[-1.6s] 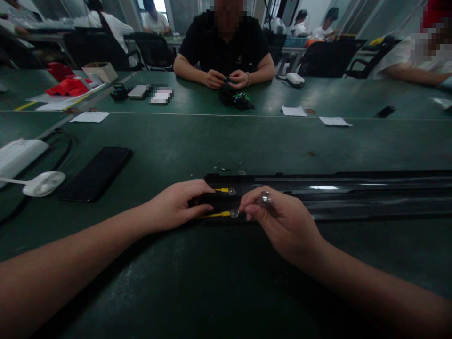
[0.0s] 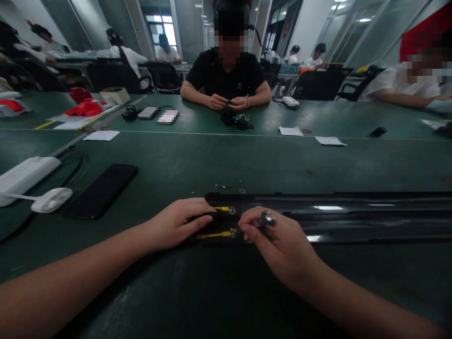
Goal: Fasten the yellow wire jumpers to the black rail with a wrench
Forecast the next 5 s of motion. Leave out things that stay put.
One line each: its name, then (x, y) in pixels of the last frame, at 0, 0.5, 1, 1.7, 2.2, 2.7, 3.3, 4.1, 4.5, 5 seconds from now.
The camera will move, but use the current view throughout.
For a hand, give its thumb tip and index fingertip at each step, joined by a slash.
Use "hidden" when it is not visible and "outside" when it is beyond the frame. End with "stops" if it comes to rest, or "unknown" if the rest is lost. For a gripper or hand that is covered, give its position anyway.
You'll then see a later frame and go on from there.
left hand: (211, 219)/(220, 220) (211, 218)/(220, 219) (211, 218)/(221, 219) (211, 218)/(220, 219) (210, 220)/(217, 220) (211, 239)/(219, 219) (208, 232)/(218, 220) (206, 228)/(219, 220) (192, 224)/(218, 220) (189, 225)/(214, 207)
right hand: (245, 225)/(243, 231) (246, 223)/(245, 231) (244, 225)/(248, 235) (251, 221)/(243, 227) (251, 221)/(241, 229) (252, 221)/(246, 228) (254, 219)/(246, 223) (248, 225)/(244, 231) (252, 221)/(241, 226) (255, 220)/(247, 227)

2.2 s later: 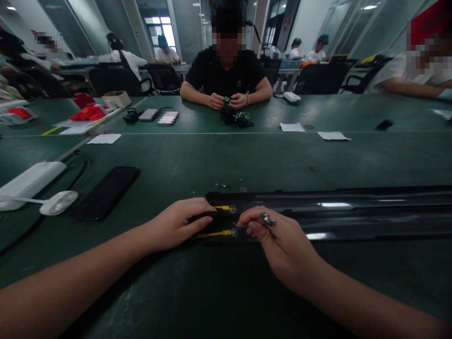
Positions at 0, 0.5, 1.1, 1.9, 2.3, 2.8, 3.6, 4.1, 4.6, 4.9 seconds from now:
small silver wrench: (265, 219) (266, 218) (269, 217) (264, 220) (266, 216) (270, 215) (269, 216) (265, 218) (272, 214) (264, 220)
left hand: (211, 219)/(218, 218) (211, 237)/(220, 217) (209, 231)/(219, 218) (207, 226)/(220, 218) (193, 223)/(219, 218) (189, 224)/(214, 206) (208, 230)/(214, 209) (206, 229)/(214, 210) (202, 228)/(214, 210) (193, 236)/(215, 212)

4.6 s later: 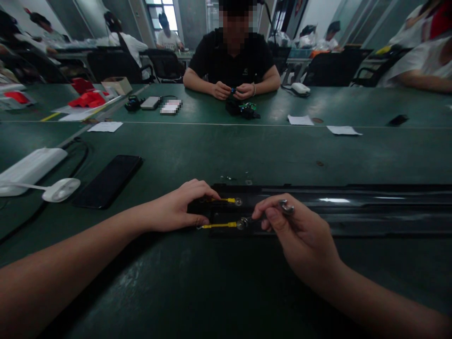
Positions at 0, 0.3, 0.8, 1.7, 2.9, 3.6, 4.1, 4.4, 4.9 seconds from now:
small silver wrench: (282, 207) (274, 214) (277, 213) (281, 210) (279, 210) (276, 211) (274, 206) (286, 203) (276, 209)
left hand: (207, 220)/(220, 202) (198, 227)/(220, 204) (204, 220)/(214, 204) (203, 221)/(213, 210) stops
right hand: (266, 207)/(257, 215) (255, 216)/(255, 222) (261, 215)/(257, 221) (265, 210)/(257, 220) (263, 211)/(254, 221) (259, 212)/(254, 220) (265, 208)/(255, 221) (274, 205)/(264, 213) (264, 210)/(254, 218)

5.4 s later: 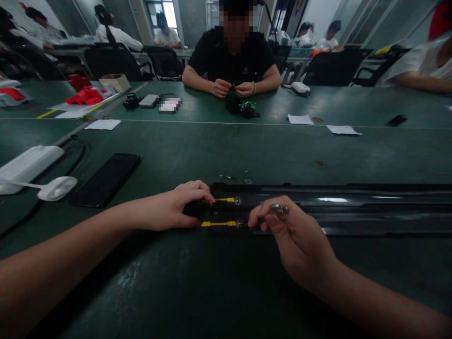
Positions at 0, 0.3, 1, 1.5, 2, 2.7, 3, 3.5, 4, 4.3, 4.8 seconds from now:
small silver wrench: (276, 209) (275, 215) (282, 200) (275, 206) (277, 212) (282, 197) (293, 192) (288, 202) (273, 218) stops
right hand: (265, 212)/(256, 221) (265, 214)/(255, 222) (269, 204)/(261, 206) (264, 209)/(255, 216) (255, 215)/(257, 218) (264, 197)/(264, 197) (275, 197)/(270, 189) (263, 203)/(258, 217) (252, 222)/(253, 230) (256, 222)/(249, 224) (256, 222)/(249, 226)

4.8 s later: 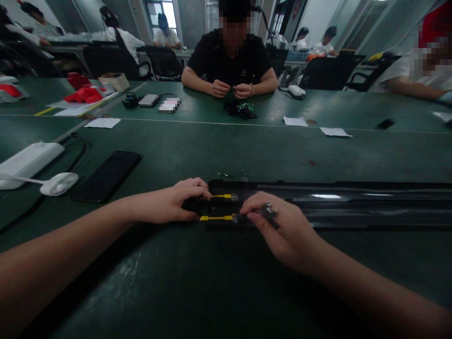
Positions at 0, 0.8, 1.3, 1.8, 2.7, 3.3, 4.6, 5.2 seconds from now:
small silver wrench: (266, 211) (268, 208) (267, 206) (265, 210) (269, 204) (264, 200) (264, 197) (265, 196)
right hand: (250, 215)/(244, 218) (248, 214)/(249, 219) (248, 213)/(250, 218) (251, 211)/(243, 214) (252, 203)/(247, 197) (246, 207)/(249, 210) (249, 205)/(246, 210) (251, 203)/(243, 207)

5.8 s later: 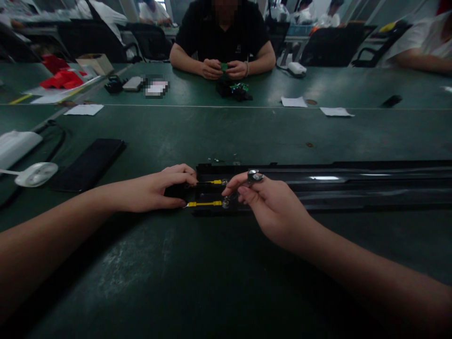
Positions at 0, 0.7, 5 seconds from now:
small silver wrench: (251, 179) (262, 184) (253, 186)

